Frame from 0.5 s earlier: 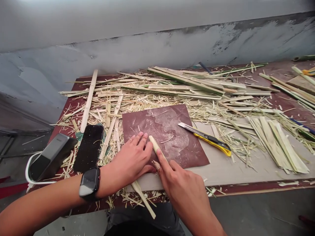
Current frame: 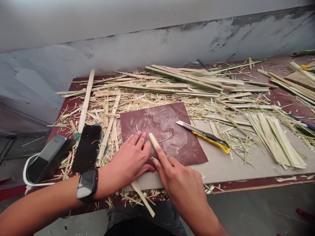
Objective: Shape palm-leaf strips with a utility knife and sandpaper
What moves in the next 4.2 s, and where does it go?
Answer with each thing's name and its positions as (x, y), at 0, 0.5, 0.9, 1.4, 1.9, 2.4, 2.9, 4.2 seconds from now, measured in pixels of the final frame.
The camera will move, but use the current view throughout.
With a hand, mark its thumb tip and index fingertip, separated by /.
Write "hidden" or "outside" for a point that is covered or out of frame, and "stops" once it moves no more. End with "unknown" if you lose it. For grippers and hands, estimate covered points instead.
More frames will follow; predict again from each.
right hand: (157, 160)/(156, 146) (157, 159)/(155, 145) (172, 164)/(159, 147) (162, 163)/(158, 148) (161, 160)/(158, 144) (157, 159)/(156, 143) stops

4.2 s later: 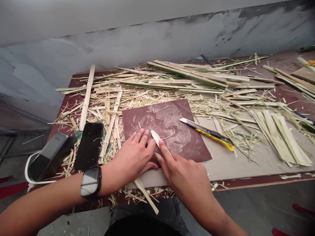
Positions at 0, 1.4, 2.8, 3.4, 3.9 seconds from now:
left hand: (156, 166)/(151, 141) (157, 166)/(150, 140) (157, 165)/(150, 140) (156, 165)/(150, 141) (154, 156)/(148, 139)
right hand: (161, 156)/(160, 142) (162, 155)/(160, 140) (164, 156)/(161, 141) (163, 153)/(161, 139) (163, 151)/(162, 136)

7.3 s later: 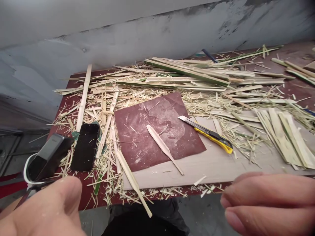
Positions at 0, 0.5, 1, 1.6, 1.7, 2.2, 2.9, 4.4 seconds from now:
small paddle-shaped palm-leaf strip: (163, 147) (163, 147) (161, 143) (155, 146) (155, 143) (160, 142) (159, 137) (153, 127)

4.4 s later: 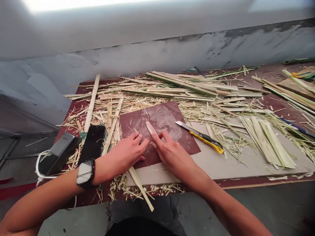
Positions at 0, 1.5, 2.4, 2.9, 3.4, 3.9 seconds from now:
small paddle-shaped palm-leaf strip: (153, 132) (147, 128) (150, 129) stops
left hand: (145, 155)/(146, 143) (104, 138)/(101, 123) (81, 164)/(85, 147) (88, 167)/(92, 149) (84, 170)/(88, 152) (91, 161)/(92, 143)
right hand: (160, 146)/(152, 136) (152, 136)/(146, 131) stops

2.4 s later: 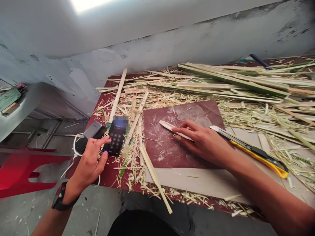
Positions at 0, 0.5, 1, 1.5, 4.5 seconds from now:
small paddle-shaped palm-leaf strip: (172, 128) (171, 128) (171, 129) (172, 129) (181, 126)
left hand: (106, 150)/(111, 136) (111, 154)/(116, 139) (108, 156)/(112, 141) (113, 150)/(116, 133) (200, 190)/(201, 175)
right hand: (177, 138)/(171, 131) (177, 138)/(171, 131) (177, 139)/(170, 131) (176, 138)/(170, 131) (186, 133)/(174, 127)

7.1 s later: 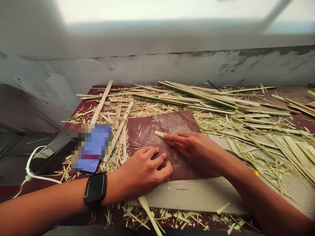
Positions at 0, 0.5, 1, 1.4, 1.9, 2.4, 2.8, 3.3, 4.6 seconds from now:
small paddle-shaped palm-leaf strip: (164, 136) (166, 139) (164, 140) (163, 141) (164, 139) (165, 142) (167, 142) (165, 159) (194, 147)
right hand: (173, 144)/(160, 137) (172, 144)/(166, 142) (171, 146)/(163, 142) (169, 145)/(162, 141) (170, 144)/(162, 141) (168, 149)/(162, 146) (169, 148)/(160, 144) (173, 156)/(160, 145) (173, 143)/(165, 141)

